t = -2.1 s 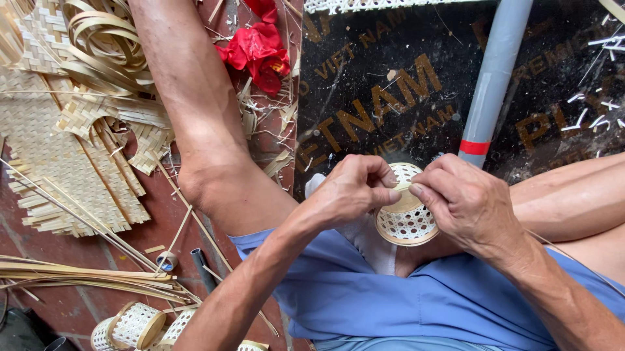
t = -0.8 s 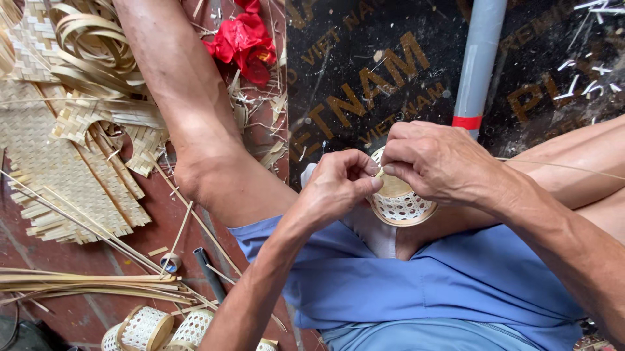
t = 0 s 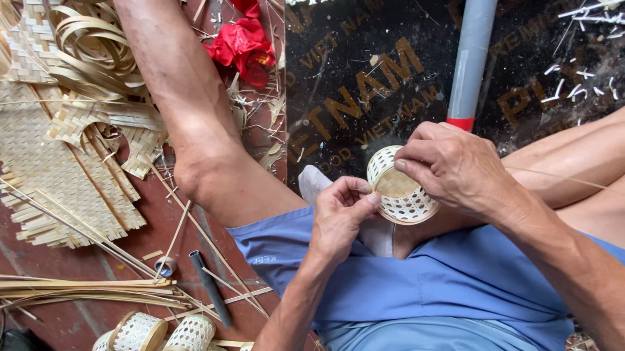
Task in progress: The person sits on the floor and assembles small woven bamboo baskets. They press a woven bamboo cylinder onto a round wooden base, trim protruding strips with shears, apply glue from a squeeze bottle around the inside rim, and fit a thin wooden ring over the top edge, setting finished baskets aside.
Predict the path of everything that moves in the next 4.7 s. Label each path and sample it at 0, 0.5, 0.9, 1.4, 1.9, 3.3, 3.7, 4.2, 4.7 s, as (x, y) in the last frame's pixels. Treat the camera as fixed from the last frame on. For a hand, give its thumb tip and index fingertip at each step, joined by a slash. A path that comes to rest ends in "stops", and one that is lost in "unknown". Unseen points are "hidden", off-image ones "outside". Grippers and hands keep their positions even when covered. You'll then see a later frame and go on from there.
small woven bamboo basket: (401, 186) (403, 184) (392, 182) (389, 182) (391, 183) (397, 198) (406, 163) (411, 174) (415, 182)
long thin bamboo strip: (527, 171) (489, 80) (421, 89) (415, 79) (395, 76) (453, 64) (491, 94) (557, 147) (554, 160)
left hand: (377, 194)/(372, 189) (381, 179)/(376, 178) (378, 199)/(376, 194) (372, 197)/(372, 191) (373, 197)/(371, 189) (385, 197)/(378, 188) (386, 190)/(381, 182) (387, 190)/(383, 175) (390, 183)/(388, 174)
right hand: (399, 166)/(406, 160) (412, 159)/(415, 147) (382, 187)/(381, 191) (371, 189)/(372, 188) (376, 190)/(376, 189) (410, 147)/(408, 129) (413, 151)/(421, 144) (418, 155)/(427, 150) (417, 163)/(426, 158)

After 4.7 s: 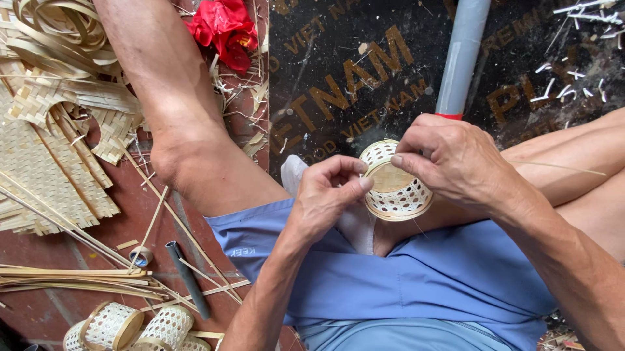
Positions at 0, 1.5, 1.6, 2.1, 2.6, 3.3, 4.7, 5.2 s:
small woven bamboo basket: (394, 180) (390, 152) (389, 147) (389, 140) (390, 151) (393, 177) (391, 161) (393, 184)
long thin bamboo strip: (532, 164) (546, 62) (549, 66) (561, 84) (567, 94) (576, 108) (542, 185) (565, 69)
left hand: (369, 180)/(368, 170) (367, 170)/(370, 143) (367, 172)/(370, 140) (376, 180)/(370, 137) (379, 190)/(391, 139) (374, 188)/(390, 153) (374, 180)/(386, 148) (378, 205)/(397, 182)
right hand: (397, 161)/(407, 156) (428, 128)/(421, 107) (433, 129)/(426, 109) (432, 141)/(439, 128) (425, 150)/(433, 145) (444, 132)/(456, 128) (408, 155)/(419, 158) (433, 200)/(432, 187)

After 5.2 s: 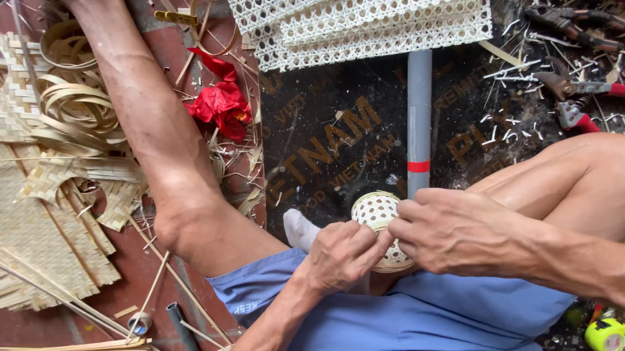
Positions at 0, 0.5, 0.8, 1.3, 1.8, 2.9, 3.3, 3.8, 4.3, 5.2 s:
small woven bamboo basket: (382, 228) (380, 214) (383, 212) (381, 213) (386, 219) (374, 226) (397, 179) (341, 185) (351, 198) (356, 210)
long thin bamboo strip: (503, 138) (494, 51) (482, 65) stops
left hand: (372, 248)/(385, 226) (362, 227)/(373, 200) (364, 222)/(376, 198) (366, 222)/(376, 193) (367, 226)/(375, 200) (360, 218)/(352, 192) (298, 270)/(286, 245) (311, 198)/(300, 169) (326, 163)/(325, 163) (341, 176)/(339, 177)
right hand: (418, 239)/(415, 227) (492, 66)/(487, 63) (390, 188)/(386, 182) (383, 205)/(390, 197) (390, 206)/(390, 204) (385, 222)/(376, 206) (431, 154)/(436, 157) (370, 206)/(370, 192) (353, 170)/(361, 157) (364, 179)/(377, 172)

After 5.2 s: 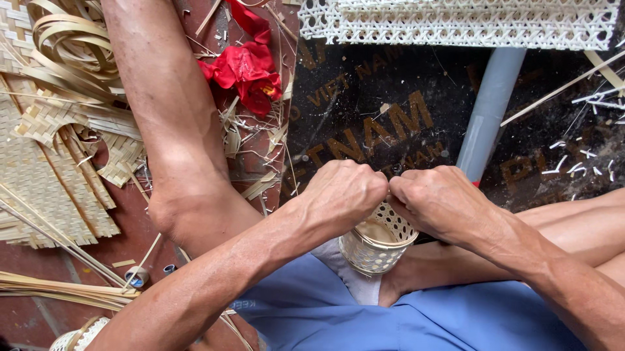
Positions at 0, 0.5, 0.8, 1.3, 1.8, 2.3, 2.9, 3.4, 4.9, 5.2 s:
small woven bamboo basket: (377, 237) (377, 239) (377, 237) (386, 260) (375, 268) (373, 284) (376, 285) (374, 271) (385, 224) (380, 202)
left hand: (367, 196)/(364, 194) (379, 191)/(377, 193) (375, 193)/(374, 195) (375, 232)/(368, 230) (359, 269)/(362, 248) (366, 301)/(369, 279) (360, 276)/(359, 265) (343, 294)/(355, 284) (384, 281)/(391, 265) (403, 251)/(403, 245)
right hand: (392, 203)/(409, 199) (400, 209)/(403, 198) (401, 204)/(404, 196) (399, 235)/(404, 225) (393, 261)/(391, 243) (392, 294)/(390, 277) (385, 271)/(386, 260) (396, 301)/(395, 285) (423, 259)/(436, 247) (416, 237)/(418, 220)

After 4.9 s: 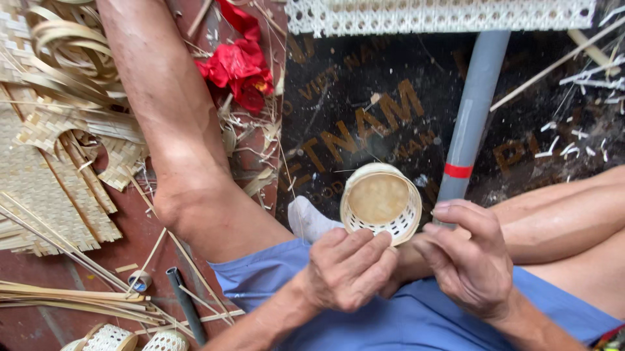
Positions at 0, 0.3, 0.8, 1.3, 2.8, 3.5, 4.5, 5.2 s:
small woven bamboo basket: (381, 205) (377, 186) (372, 184) (370, 186) (369, 310) (354, 264) (221, 252) (259, 255)
red-handled pruning shears: hidden hidden hidden hidden hidden outside hidden (423, 299)
left hand: (383, 262)/(389, 243) (401, 230)/(399, 223) (384, 235)/(380, 222) (380, 235)/(379, 227) outside (340, 297)/(343, 295) outside/(290, 321) (315, 339)/(309, 324)
right hand: (421, 237)/(432, 223) (414, 221)/(416, 205) (411, 214)/(410, 202) (408, 219)/(406, 208) (444, 240)/(440, 231) (459, 232)/(456, 224) (573, 179)/(614, 133) (412, 318)/(401, 273)

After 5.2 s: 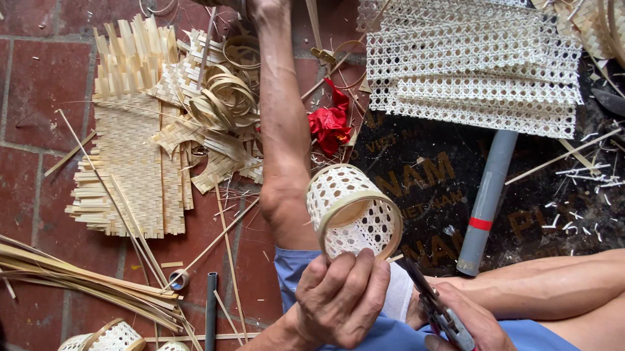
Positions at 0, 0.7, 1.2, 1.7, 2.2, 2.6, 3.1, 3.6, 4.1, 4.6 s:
small woven bamboo basket: (353, 214) (358, 210) (366, 234) (370, 266) (372, 272) (368, 267) (410, 206) (407, 215) (409, 228) (414, 233)
red-handled pruning shears: (441, 314) (430, 315) (530, 214) (547, 193) stops
left hand: (376, 279)/(380, 257) (374, 281)/(378, 253) (366, 266)/(373, 257) (360, 310)/(370, 298) (366, 328)/(374, 312) (364, 325)/(375, 303) (421, 254)/(429, 242) (387, 208)/(390, 188) (399, 216)/(395, 195) (392, 226)/(384, 203)
right hand: (430, 334)/(425, 289) (425, 345)/(422, 326) (525, 230)/(552, 210) (411, 304)/(406, 279) (391, 313)/(398, 305) (420, 279)/(414, 268) (439, 221)/(441, 200) (424, 200)/(436, 210) (422, 214)/(425, 204) (447, 214)/(447, 202)

